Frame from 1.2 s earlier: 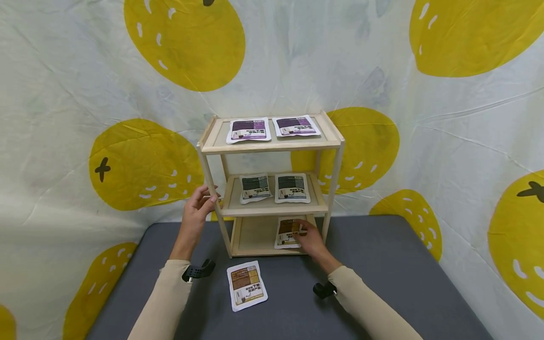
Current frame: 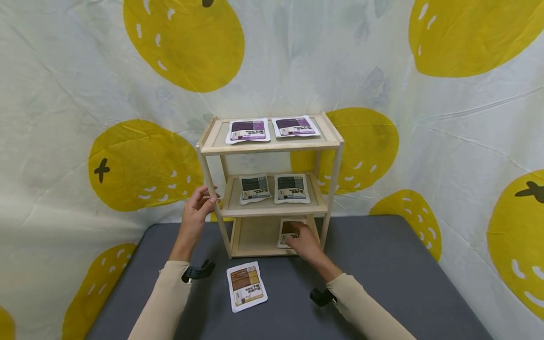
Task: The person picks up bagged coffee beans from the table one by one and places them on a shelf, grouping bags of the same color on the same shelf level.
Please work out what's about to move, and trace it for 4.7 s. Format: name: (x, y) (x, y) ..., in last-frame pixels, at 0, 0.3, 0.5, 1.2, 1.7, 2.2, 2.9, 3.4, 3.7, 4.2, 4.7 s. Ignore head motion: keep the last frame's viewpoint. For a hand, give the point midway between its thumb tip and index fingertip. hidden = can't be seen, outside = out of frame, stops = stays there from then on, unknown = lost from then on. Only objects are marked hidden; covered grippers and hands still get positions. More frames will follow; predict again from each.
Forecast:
brown and white coffee bag: (246, 286) (246, 286) (246, 286) (246, 286) (246, 286) (246, 286) (245, 287) (243, 288) (245, 287) (248, 286) (257, 281)
right hand: (293, 232) (288, 239) (285, 242) (275, 251) (270, 261) (265, 271) (259, 275) (259, 284) (261, 287) (262, 280) (266, 276)

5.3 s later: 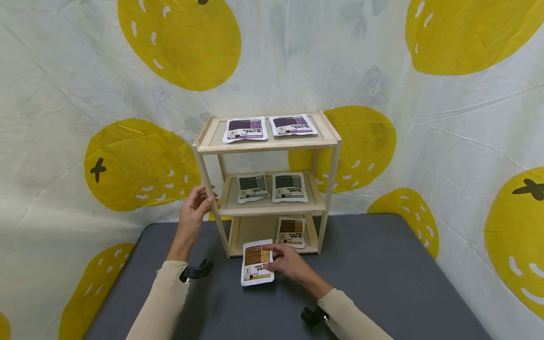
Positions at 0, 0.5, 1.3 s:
brown and white coffee bag: (258, 263) (258, 246) (254, 233)
right hand: (268, 259) (269, 242) (267, 230)

